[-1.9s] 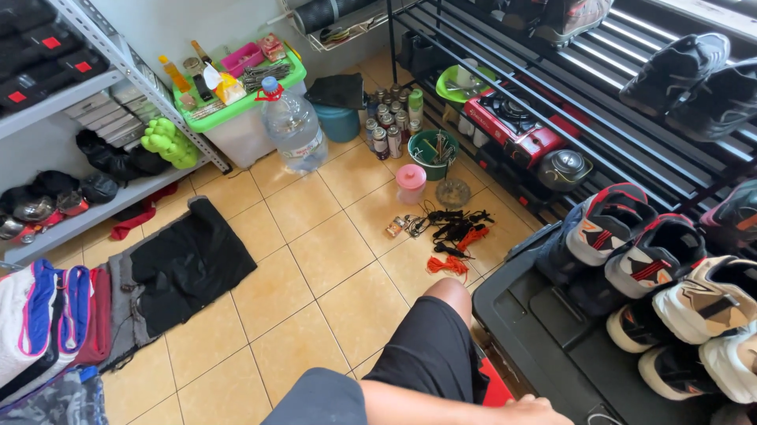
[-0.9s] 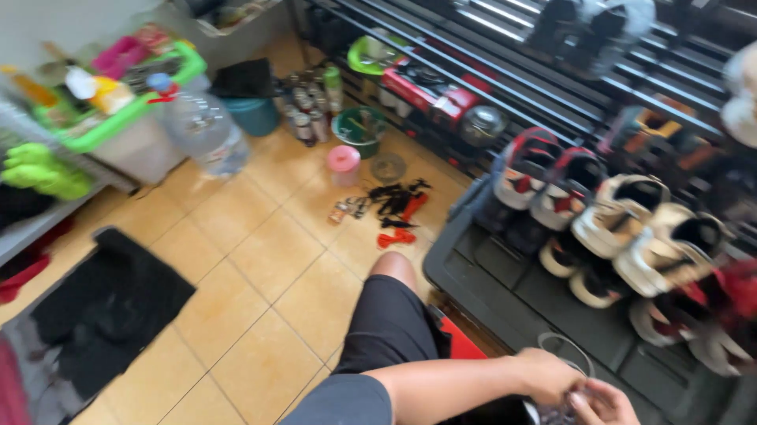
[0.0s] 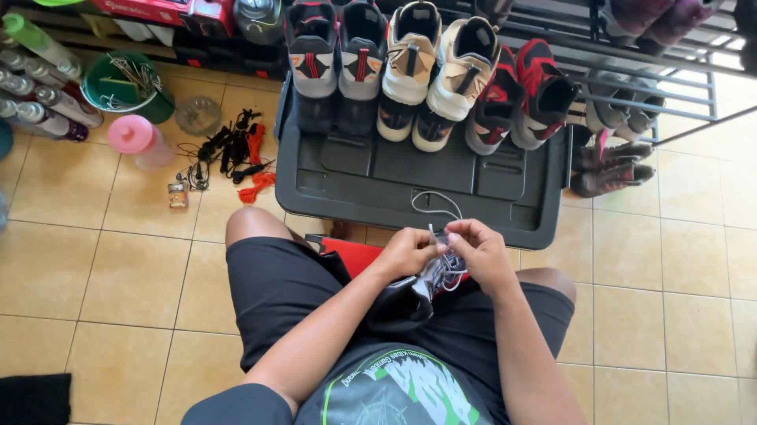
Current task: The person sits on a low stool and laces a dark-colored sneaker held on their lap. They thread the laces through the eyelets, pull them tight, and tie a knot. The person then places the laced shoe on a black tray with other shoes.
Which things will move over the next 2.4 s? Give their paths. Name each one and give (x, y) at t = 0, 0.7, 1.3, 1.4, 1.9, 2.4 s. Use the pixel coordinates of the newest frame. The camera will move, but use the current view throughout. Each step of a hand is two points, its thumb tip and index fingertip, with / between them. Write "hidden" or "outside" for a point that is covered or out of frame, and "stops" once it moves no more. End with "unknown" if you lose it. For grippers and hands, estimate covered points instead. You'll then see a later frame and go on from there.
dark gray-purple sneaker: (416, 290) (432, 291) (423, 295) (423, 294) (425, 290) (415, 293)
gray shoelace: (442, 236) (466, 238) (440, 246) (444, 247) (467, 234) (440, 226)
left hand: (444, 250)/(438, 253) (457, 280)/(455, 267) (448, 258)/(447, 255) (446, 270)/(441, 246) (435, 273)/(434, 250) (435, 269)/(436, 249)
right hand: (447, 237)/(447, 227) (484, 209)/(482, 210) (453, 273)/(455, 272) (471, 250)/(472, 257) (491, 193)/(491, 198) (450, 263)/(446, 247)

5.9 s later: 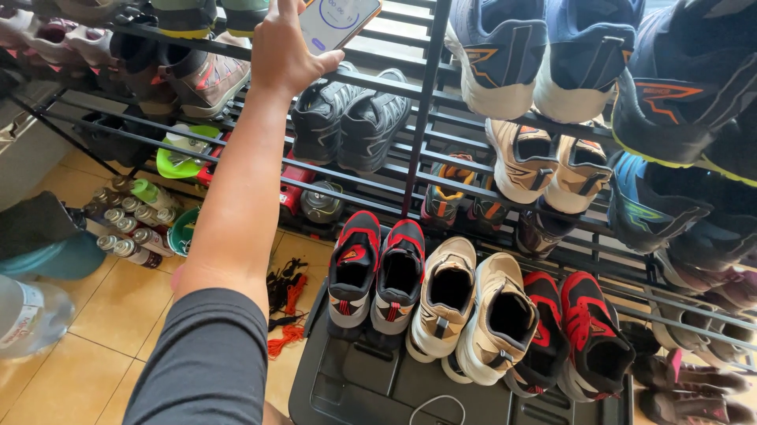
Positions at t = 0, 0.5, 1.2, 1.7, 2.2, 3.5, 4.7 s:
gray shoelace: (438, 401) (438, 401) outside outside outside outside outside
left hand: (343, 52)/outside (340, 49)/outside outside outside outside outside outside

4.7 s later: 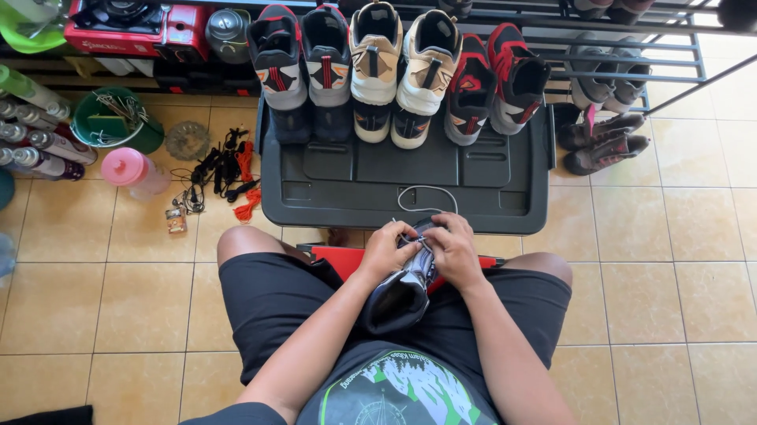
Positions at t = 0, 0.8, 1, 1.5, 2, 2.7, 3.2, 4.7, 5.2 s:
dark gray-purple sneaker: (405, 283) (407, 285) (407, 282) (412, 286) (417, 285) (422, 283) (417, 289) stops
gray shoelace: (421, 234) (432, 227) (429, 227) (433, 219) (428, 225) (426, 221) (432, 216) (423, 220) (422, 211)
left hand: (418, 247)/(415, 237) (428, 251)/(427, 248) (424, 231)/(420, 233) (436, 253)/(435, 239) (432, 227)/(428, 230) (439, 235)/(439, 231) (445, 264)/(445, 246) (433, 236)/(430, 228) (434, 249)/(435, 229)
right hand: (427, 236)/(425, 236) (440, 247)/(442, 243) (434, 258)/(436, 247) (451, 221)/(452, 222) (434, 253)/(435, 246) (440, 236)/(441, 234) (446, 222)/(447, 226) (446, 250)/(447, 247) (440, 246)/(435, 225)

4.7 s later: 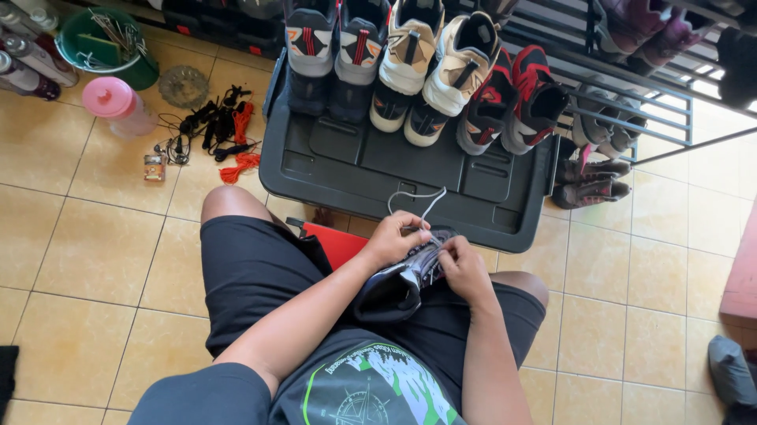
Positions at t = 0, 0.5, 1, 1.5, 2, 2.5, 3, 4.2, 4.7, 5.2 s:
gray shoelace: (423, 218) (425, 210) (423, 208) (423, 204) (425, 217) (429, 218) (429, 212) (427, 212) (443, 237) (420, 219)
right hand: (440, 253)/(441, 250) (436, 247)/(437, 225) (434, 245)/(434, 232) (448, 241)/(445, 233) (457, 236)/(457, 235) (463, 230)/(461, 234) (433, 243)/(434, 241) (437, 241)/(433, 233) (482, 231)/(482, 232) (437, 240)/(434, 238)

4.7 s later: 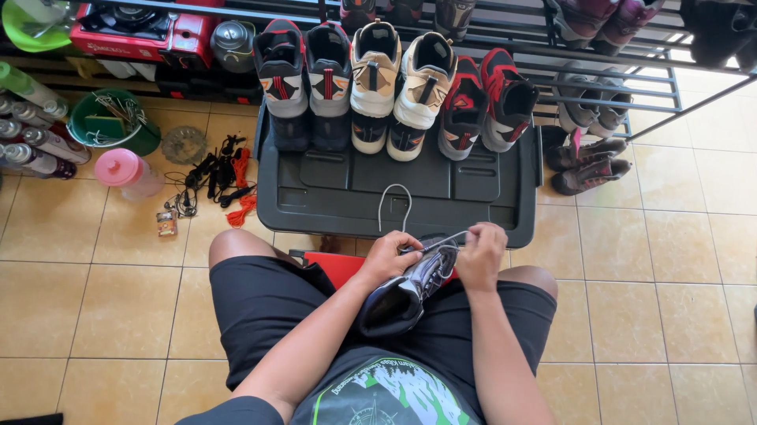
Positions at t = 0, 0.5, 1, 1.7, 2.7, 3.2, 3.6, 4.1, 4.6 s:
gray shoelace: (435, 244) (410, 230) (438, 243) (434, 244) (425, 247) (425, 244) (429, 244) (428, 236) (457, 236)
right hand: (472, 232)/(472, 233) (430, 248)/(427, 247) (454, 241)/(457, 228) (441, 247)/(445, 239) (427, 258)/(431, 250) (426, 255)/(432, 251) (450, 236)/(450, 242) (427, 254)/(425, 245) (491, 231)/(494, 226)

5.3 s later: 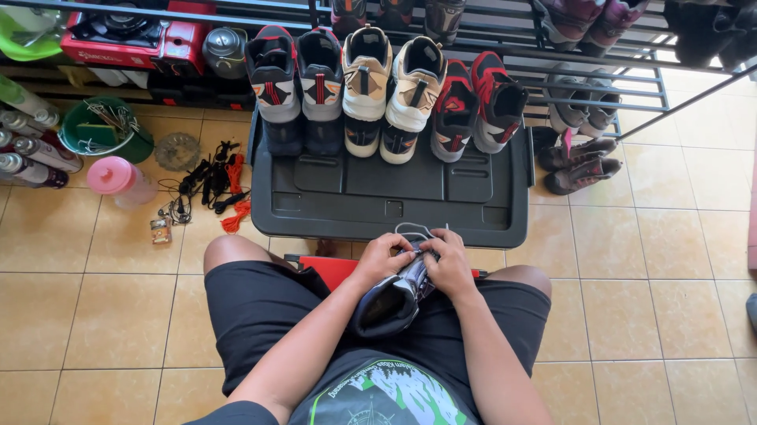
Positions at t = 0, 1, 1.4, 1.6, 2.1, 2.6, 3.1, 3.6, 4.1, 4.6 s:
dark gray-purple sneaker: (396, 293) (400, 291) (399, 293) (395, 289) (381, 277) stops
gray shoelace: (416, 236) (444, 238) (446, 239) (441, 234) (435, 229) (434, 231) (425, 230) (412, 229) (442, 230) (415, 232)
left hand: (413, 256)/(411, 251) (415, 257)/(410, 246) (418, 261)/(408, 243) (409, 256)/(401, 238) (392, 237)/(392, 207) (417, 241)/(413, 236) stops
right hand: (426, 254)/(423, 249) (445, 249)/(451, 246) (432, 263)/(438, 267) (436, 259)/(440, 262) (489, 239)/(494, 227) (468, 225)/(477, 207) (458, 225)/(453, 226) (419, 234)/(414, 234) (507, 226)/(502, 223) (424, 230)/(424, 230)

